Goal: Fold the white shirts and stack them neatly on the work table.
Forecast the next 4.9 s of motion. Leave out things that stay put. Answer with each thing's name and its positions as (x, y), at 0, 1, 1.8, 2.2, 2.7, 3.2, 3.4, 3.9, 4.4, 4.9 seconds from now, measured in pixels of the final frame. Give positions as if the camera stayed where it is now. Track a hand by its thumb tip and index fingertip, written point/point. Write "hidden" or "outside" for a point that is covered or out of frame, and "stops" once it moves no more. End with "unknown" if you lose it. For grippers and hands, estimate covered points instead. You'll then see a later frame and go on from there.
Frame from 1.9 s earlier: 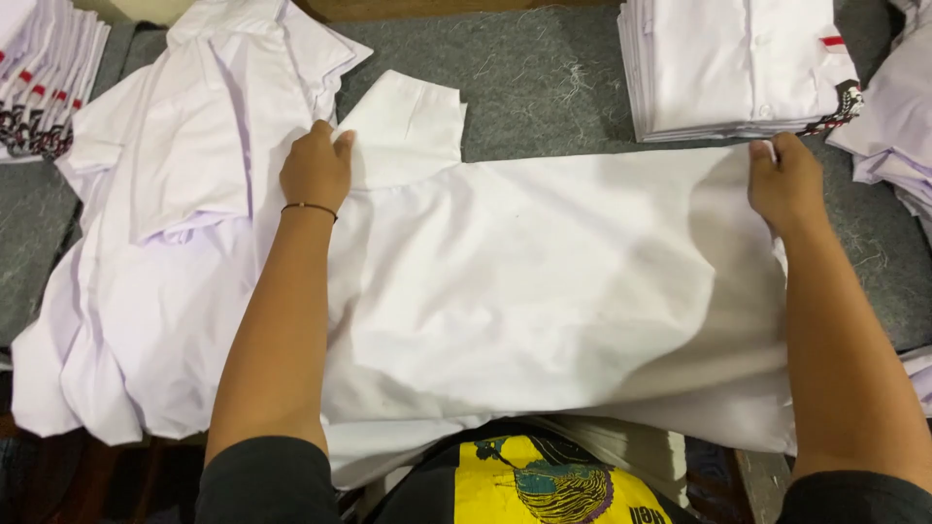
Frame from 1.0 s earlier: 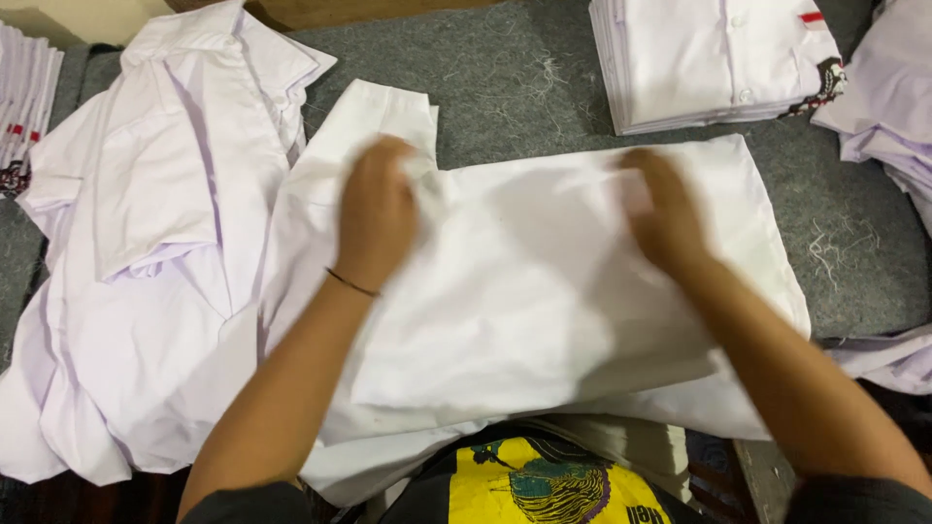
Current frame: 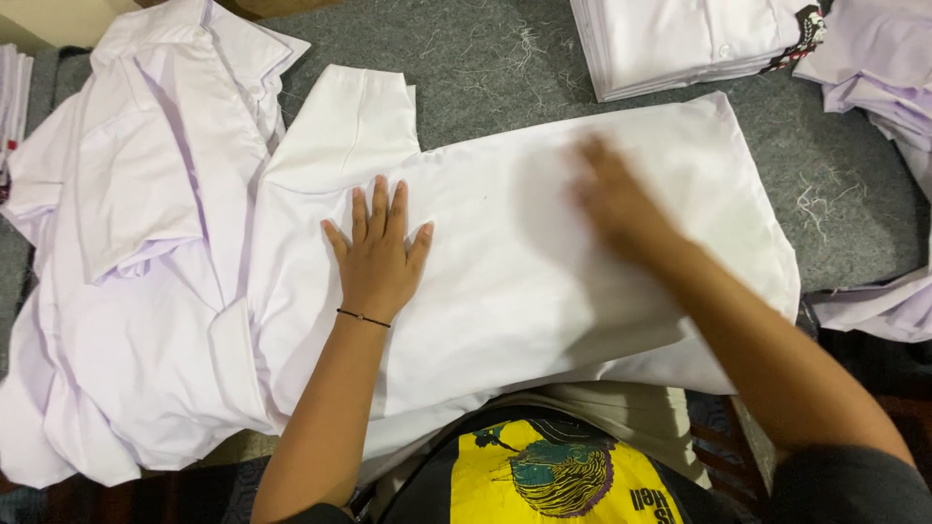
right hand: (575, 184)/(578, 149) (536, 205)/(528, 218) (721, 101)/(688, 114) (728, 126)/(735, 111) (758, 143)/(739, 151) (776, 142)/(780, 144) (778, 137)/(800, 165) (746, 169)/(773, 174) (592, 238)/(587, 179) (807, 180)/(821, 143)

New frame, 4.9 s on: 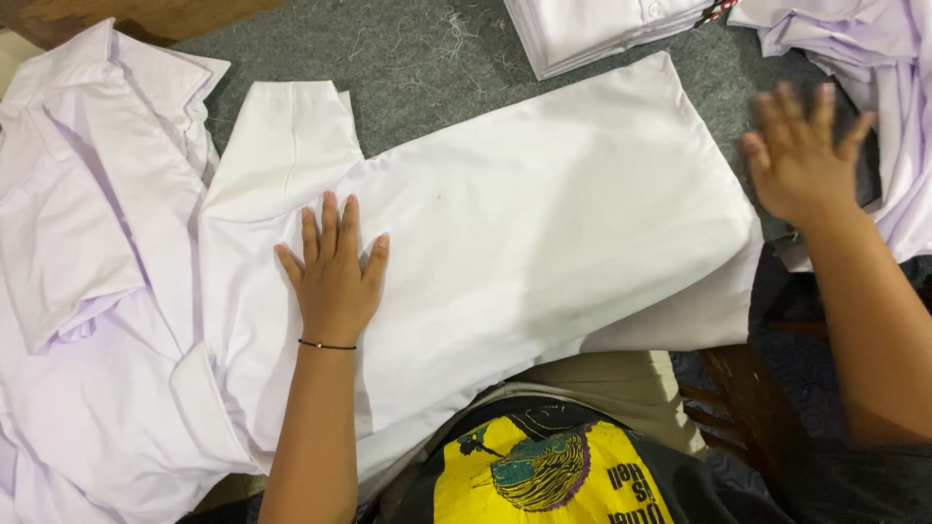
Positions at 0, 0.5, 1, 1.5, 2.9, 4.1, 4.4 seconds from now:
left hand: (381, 241)/(350, 200) (385, 242)/(352, 201) (320, 294)/(293, 242) (354, 216)/(317, 172) (340, 217)/(332, 178) stops
right hand: (747, 133)/(756, 92) (682, 156)/(680, 113) (618, 200)/(601, 147) (463, 198)/(430, 172) (270, 72)/(245, 40) (264, 36)/(262, 39) (248, 40)/(246, 28)

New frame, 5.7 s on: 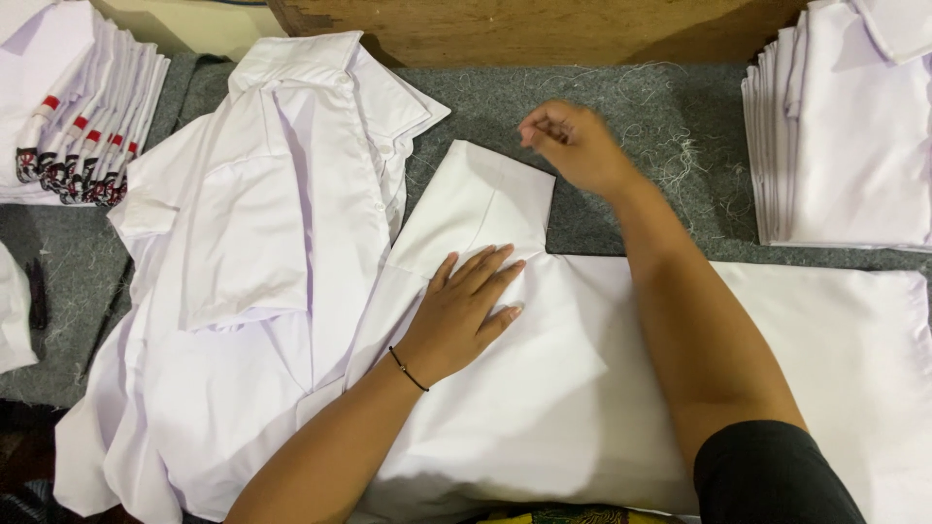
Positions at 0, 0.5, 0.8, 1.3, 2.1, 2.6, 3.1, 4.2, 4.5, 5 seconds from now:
white short-sleeved shirt: (619, 378) (622, 377) (624, 373) (624, 374) (636, 411) (635, 446) (616, 438) (662, 425) (673, 402) (669, 401)
left hand: (514, 311)/(521, 266) (470, 208)/(459, 155) (443, 200)/(416, 165) (446, 199)/(417, 190) (412, 230)/(398, 236) (368, 465)/(355, 462) outside (361, 332)/(349, 328) (388, 265)/(379, 260) (463, 414)/(468, 344)
right hand: (529, 139)/(520, 131) (522, 176)/(527, 168) (528, 167)/(528, 165) (529, 161)/(527, 159) (794, 299)/(783, 267) outside (901, 495)/(898, 466) outside outside outside

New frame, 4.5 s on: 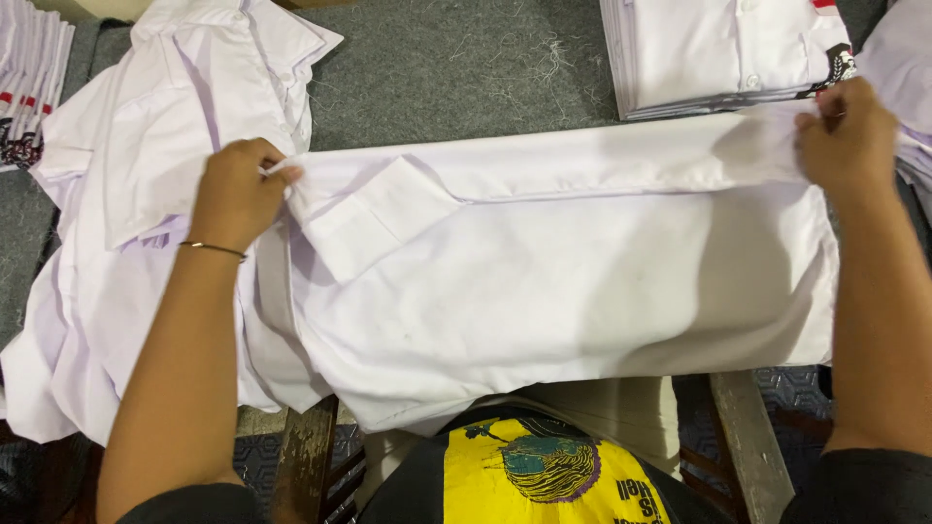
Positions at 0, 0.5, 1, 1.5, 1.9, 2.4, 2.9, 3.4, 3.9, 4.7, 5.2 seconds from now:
white short-sleeved shirt: (556, 259) (558, 264) (562, 267) (551, 272) (543, 276) (546, 272) (560, 269) stops
left hand: (293, 172)/(285, 168) (373, 287)/(369, 226) (354, 299)/(367, 293) (329, 184)/(317, 172) (330, 185)/(308, 195) (327, 199)/(314, 176) (386, 213)/(385, 180) (383, 210)/(389, 176) (382, 214)/(395, 192) (447, 350)/(469, 326) (477, 308)/(464, 246)
right hand: (809, 119)/(819, 110) (763, 181)/(808, 169) (782, 182)/(801, 163) (778, 114)/(797, 148) (771, 120)/(793, 131) (798, 123)/(818, 124) (623, 190)/(619, 152) (744, 155)/(754, 121) (786, 149)/(815, 119) (702, 198)/(702, 167) (523, 258)/(503, 217)

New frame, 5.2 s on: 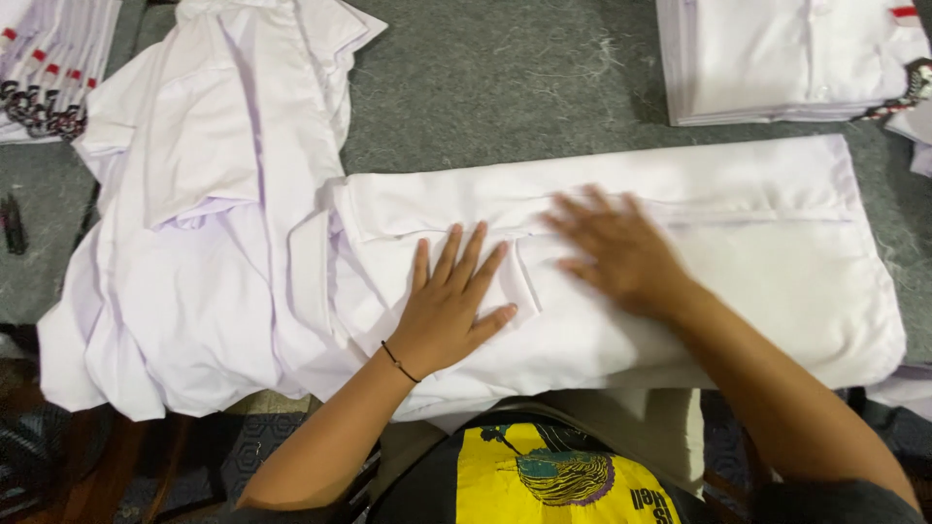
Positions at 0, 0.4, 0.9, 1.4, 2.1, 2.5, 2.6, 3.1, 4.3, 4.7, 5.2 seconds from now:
left hand: (512, 311)/(503, 246) (428, 239)/(415, 192) (338, 220)/(355, 181) (358, 219)/(363, 186) (306, 173)/(329, 164) (333, 198)/(338, 182) (338, 196)/(348, 178) (318, 181)/(328, 174) (306, 183)/(327, 180) (334, 186)/(363, 160) (486, 231)/(459, 175)
right hand: (563, 263)/(547, 219) (774, 199)/(788, 154) (789, 205)/(798, 164) (790, 205)/(798, 164) (787, 204)/(799, 162) (789, 204)/(799, 163) (788, 202)/(799, 162) (790, 203)/(798, 164) (789, 205)/(801, 163) (762, 182)/(794, 148) (655, 199)/(662, 149)

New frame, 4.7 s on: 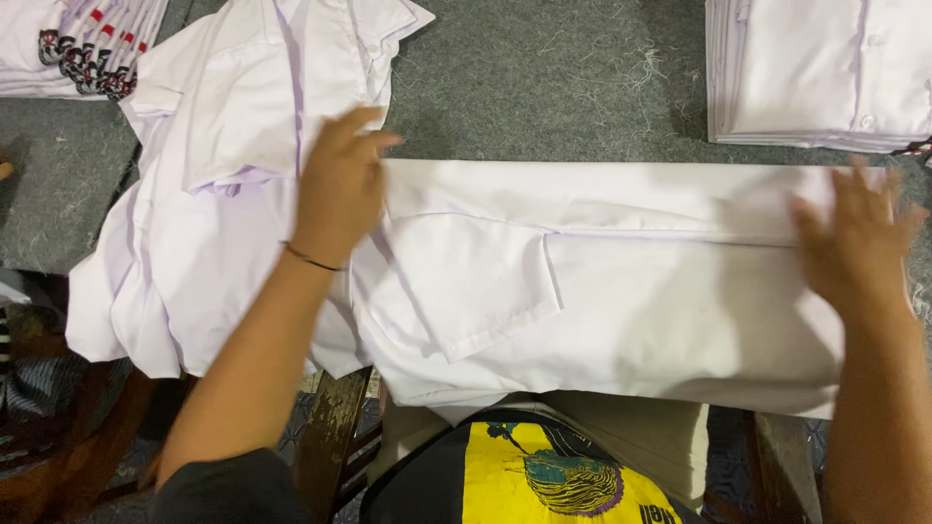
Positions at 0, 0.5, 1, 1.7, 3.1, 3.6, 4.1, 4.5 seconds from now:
white short-sleeved shirt: (612, 279) (612, 279) (612, 279) (612, 279) (617, 271) (612, 258) (607, 262) (608, 268)
left hand: (368, 164)/(400, 140) (513, 223)/(490, 166) (401, 180)/(382, 137) (402, 139)/(385, 89) (364, 143)/(353, 139) (387, 131)/(377, 112) (354, 307)/(368, 288) (444, 273)/(470, 241)
right hand: (795, 201)/(831, 170) (685, 208)/(696, 159) (859, 197)/(901, 154) (690, 232)/(685, 182) (892, 170)/(901, 170) (865, 175)/(896, 175) (819, 339)/(826, 305) (585, 313)/(575, 294)

